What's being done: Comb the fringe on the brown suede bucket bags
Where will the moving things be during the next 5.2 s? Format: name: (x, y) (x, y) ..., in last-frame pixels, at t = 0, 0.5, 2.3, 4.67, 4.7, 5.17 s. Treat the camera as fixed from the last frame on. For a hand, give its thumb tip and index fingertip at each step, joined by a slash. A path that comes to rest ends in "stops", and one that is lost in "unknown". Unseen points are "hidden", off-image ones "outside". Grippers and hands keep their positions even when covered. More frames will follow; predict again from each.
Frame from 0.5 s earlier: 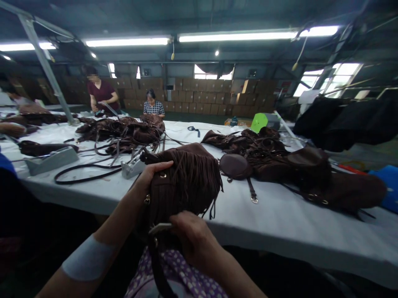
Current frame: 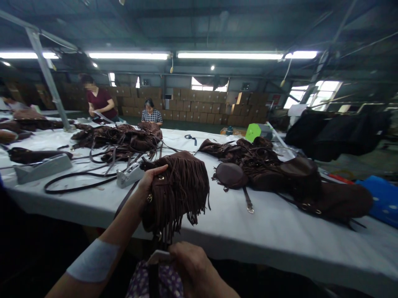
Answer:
brown suede fringed bucket bag: (175, 192) (156, 162) (168, 166) (175, 188) (175, 188) (177, 195)
small pale comb: (162, 256) (189, 274) (222, 273) (206, 223) (202, 220) hidden
left hand: (169, 167)/(173, 168) (159, 149)/(160, 147) (160, 147)/(165, 147) unknown
right hand: (173, 270)/(167, 264) (200, 261)/(194, 263) (197, 258)/(195, 265) (216, 228)/(208, 223) (213, 223)/(205, 218) (186, 239)/(180, 237)

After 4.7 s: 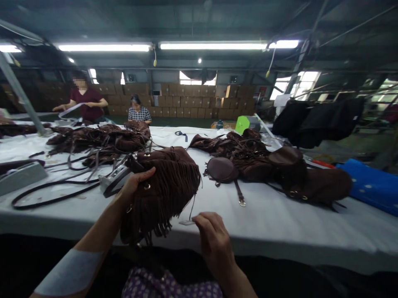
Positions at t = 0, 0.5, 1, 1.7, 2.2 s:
brown suede fringed bucket bag: (159, 190) (162, 197) (151, 179) (160, 188) hidden
small pale comb: (189, 223) hidden hidden (151, 231) (180, 251)
left hand: (161, 172)/(165, 171) (153, 173)/(159, 173) (142, 164)/(149, 163) (151, 169)/(160, 171) unknown
right hand: (201, 225)/(192, 220) (175, 244)/(168, 242) (183, 286)/(185, 284) (164, 225)/(156, 225) (183, 258)/(180, 259)

